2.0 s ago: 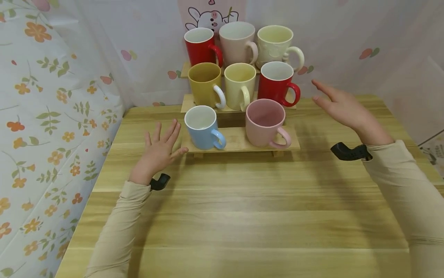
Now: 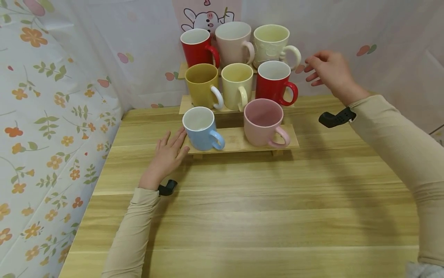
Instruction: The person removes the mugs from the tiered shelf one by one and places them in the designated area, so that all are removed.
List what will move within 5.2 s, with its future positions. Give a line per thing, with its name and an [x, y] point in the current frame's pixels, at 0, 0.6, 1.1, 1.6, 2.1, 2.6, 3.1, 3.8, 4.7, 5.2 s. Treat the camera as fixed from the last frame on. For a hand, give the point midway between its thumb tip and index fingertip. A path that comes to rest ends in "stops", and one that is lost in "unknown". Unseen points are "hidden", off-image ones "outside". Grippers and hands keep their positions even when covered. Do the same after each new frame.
cream embossed mug: [271, 45] [271, 45] [271, 45] [271, 45] [276, 45] [292, 42] [309, 46] [315, 66] [303, 86] [297, 92]
right hand: [308, 59] [296, 55] [292, 56] [292, 56] [300, 55] [316, 53] [332, 57] [337, 79] [319, 98] [310, 103]

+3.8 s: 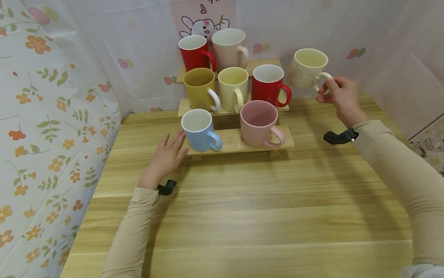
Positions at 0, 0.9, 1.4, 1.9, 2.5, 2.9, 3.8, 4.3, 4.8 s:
cream embossed mug: [307, 69] [296, 88] [290, 93] [288, 97] [284, 98] stops
left hand: [188, 140] [188, 140] [179, 132] [180, 122] stops
right hand: [327, 81] [312, 100] [303, 105] [299, 108] [295, 110] [294, 110] [293, 110] [305, 100] [309, 88]

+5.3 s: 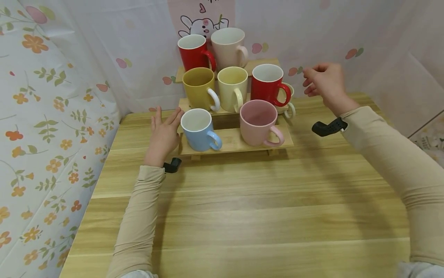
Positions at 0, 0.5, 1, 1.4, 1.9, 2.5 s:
right hand: [306, 72] [294, 65] [278, 56] [261, 52] [249, 50] [240, 55]

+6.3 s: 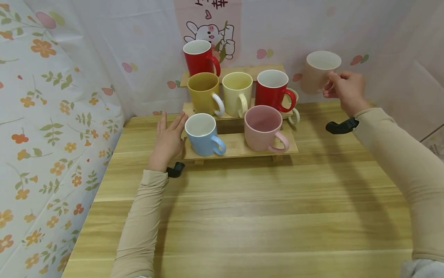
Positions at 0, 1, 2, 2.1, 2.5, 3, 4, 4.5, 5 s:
tall pale pink mug: [320, 72] [312, 96] [310, 99] stops
right hand: [331, 76] [322, 100] [318, 105] [319, 106] [320, 105] [333, 96] [321, 85] [313, 77] [299, 68]

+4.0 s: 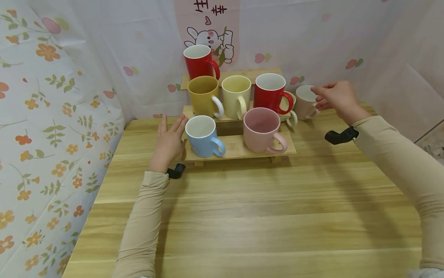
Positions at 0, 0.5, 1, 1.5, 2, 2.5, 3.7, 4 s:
right hand: [316, 88] [309, 80] [296, 72] [282, 66] [265, 64] [249, 61] [217, 62] [214, 65]

